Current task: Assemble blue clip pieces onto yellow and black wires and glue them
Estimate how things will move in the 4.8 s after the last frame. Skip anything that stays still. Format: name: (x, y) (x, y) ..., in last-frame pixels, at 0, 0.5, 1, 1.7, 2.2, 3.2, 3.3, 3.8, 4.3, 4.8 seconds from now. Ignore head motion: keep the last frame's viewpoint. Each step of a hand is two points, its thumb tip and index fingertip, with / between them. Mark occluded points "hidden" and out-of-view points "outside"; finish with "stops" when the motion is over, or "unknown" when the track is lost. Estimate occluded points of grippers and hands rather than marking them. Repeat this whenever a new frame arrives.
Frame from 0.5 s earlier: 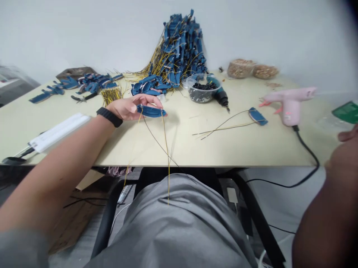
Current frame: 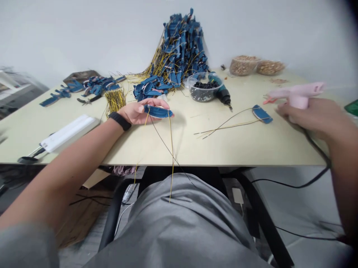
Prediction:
pink hot glue gun: (298, 95) (250, 52) (203, 90) (200, 93) stops
left hand: (138, 101)/(163, 108) (139, 98)/(161, 104) (143, 99)/(162, 105) (144, 96)/(162, 105) (151, 101)/(166, 106) (151, 103)/(168, 107) stops
right hand: (279, 118)/(292, 113) (216, 87)/(218, 86) (195, 109)/(196, 108) (197, 111)/(196, 110) (192, 113)/(196, 111) (199, 110)/(199, 112) stops

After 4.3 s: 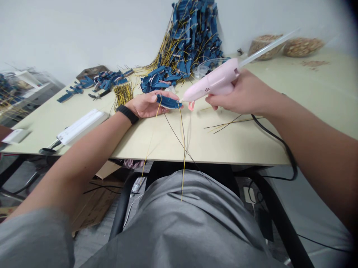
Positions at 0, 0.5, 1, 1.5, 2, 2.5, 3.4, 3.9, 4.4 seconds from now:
blue clip piece with yellow and black wires: (169, 102) (169, 102) (170, 103) (171, 103) (171, 104) (172, 104) (174, 107) (173, 107) (172, 109)
pink hot glue gun: (215, 82) (216, 81) (214, 82) (214, 81) (213, 81) (212, 82) (214, 78) (235, 62) outside
left hand: (159, 94)/(175, 99) (160, 95)/(175, 100) (161, 96)/(176, 100) (162, 96)/(174, 100) (162, 98)/(174, 100) (163, 100)/(175, 100) (166, 105)/(178, 104) (162, 106)/(177, 104) (158, 108)/(176, 106)
right hand: (208, 104)/(213, 104) (210, 103)/(212, 102) (209, 104)/(212, 102) (209, 104)/(212, 102) (208, 104)/(210, 104) (203, 105)/(210, 101) (203, 106)/(207, 101) (214, 93)/(220, 89) (337, 74)/(337, 68)

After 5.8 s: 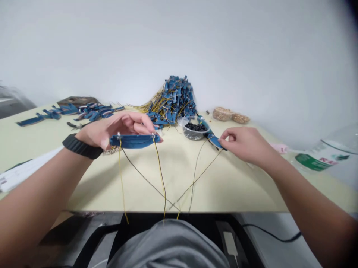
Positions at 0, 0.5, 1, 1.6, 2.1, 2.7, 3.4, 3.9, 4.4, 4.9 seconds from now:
blue clip piece with yellow and black wires: (135, 141) (113, 126) (145, 131) (149, 135) (135, 121) (161, 99) (212, 125) (233, 143) (236, 155) (237, 157)
blue clip piece with yellow and black wires: (216, 141) (178, 63) hidden hidden hidden hidden hidden hidden hidden hidden
left hand: (116, 148)/(147, 133) (89, 133)/(129, 120) (133, 129)/(153, 128) (142, 130)/(154, 128) (124, 113)/(144, 117) (153, 92)/(172, 99) (220, 116)/(204, 117) (241, 154)/(229, 139) (241, 166)/(234, 153) (242, 168)/(234, 154)
right hand: (222, 140)/(222, 145) (189, 59)/(191, 60) (168, 108)/(169, 110) (151, 140)/(155, 135) (150, 116)/(142, 120) (172, 100)/(163, 95) (197, 128)/(200, 120) (241, 148)/(239, 147) (251, 159)/(243, 159) (254, 168)/(243, 165)

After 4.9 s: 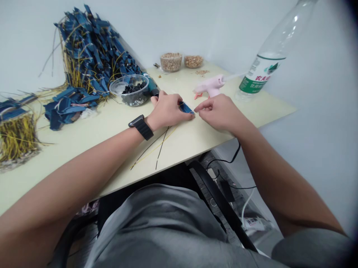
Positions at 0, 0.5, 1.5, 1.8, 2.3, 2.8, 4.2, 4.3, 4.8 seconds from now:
small blue clip piece: hidden hidden hidden hidden hidden hidden (73, 114) (94, 122) (103, 136)
left hand: (192, 118)/(185, 107) (192, 119)/(185, 107) (190, 120)/(182, 114) (190, 120)/(180, 112) (191, 120)/(182, 105) (197, 117)/(187, 100) (78, 109)/(79, 113) (90, 120)/(86, 121) (100, 129)/(95, 131)
right hand: (202, 114)/(194, 115) (196, 114)/(192, 114) (197, 116)/(192, 116) (198, 115)/(192, 115) (202, 114)/(193, 113) (210, 111)/(201, 112) (117, 111)/(109, 112) (117, 111)/(110, 112) (108, 116)/(109, 117)

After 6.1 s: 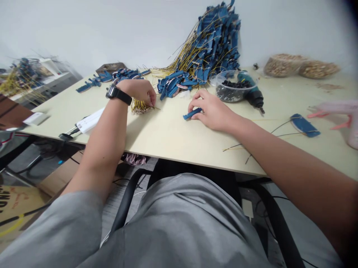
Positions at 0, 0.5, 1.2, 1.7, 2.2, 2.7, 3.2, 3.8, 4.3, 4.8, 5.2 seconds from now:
single yellow wire: (155, 107) (173, 95) (187, 90) (189, 105) (190, 106) stops
left hand: (163, 111)/(153, 105) (178, 95)/(168, 96) (184, 102)/(181, 102) (188, 123)/(201, 98) (189, 126)/(203, 100) (193, 126)/(199, 105) (198, 128)/(198, 107) stops
right hand: (191, 116)/(187, 115) (194, 103)/(195, 105) (196, 107)/(196, 108) (200, 104)/(199, 106) (199, 106)/(199, 107) (200, 108)/(202, 109) (198, 111)/(205, 113) (204, 111)/(202, 110) (202, 110)/(202, 112) (204, 108)/(201, 111) (204, 107)/(202, 111)

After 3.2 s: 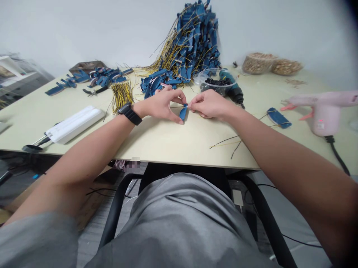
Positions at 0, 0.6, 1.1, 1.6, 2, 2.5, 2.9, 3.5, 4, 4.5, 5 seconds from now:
left hand: (184, 127)/(184, 106) (185, 127)/(184, 108) (184, 126)/(184, 109) (185, 127)/(185, 108) (187, 127)/(183, 109) (187, 126)/(182, 110) (186, 126)/(183, 109) (187, 126)/(187, 103) (191, 125)/(186, 107) stops
right hand: (184, 110)/(191, 112) (190, 110)/(187, 108) (188, 108)/(188, 110) (190, 106)/(187, 110) (190, 106)/(188, 110) (190, 105)/(185, 106) (189, 106)/(186, 110) (191, 105)/(188, 111) stops

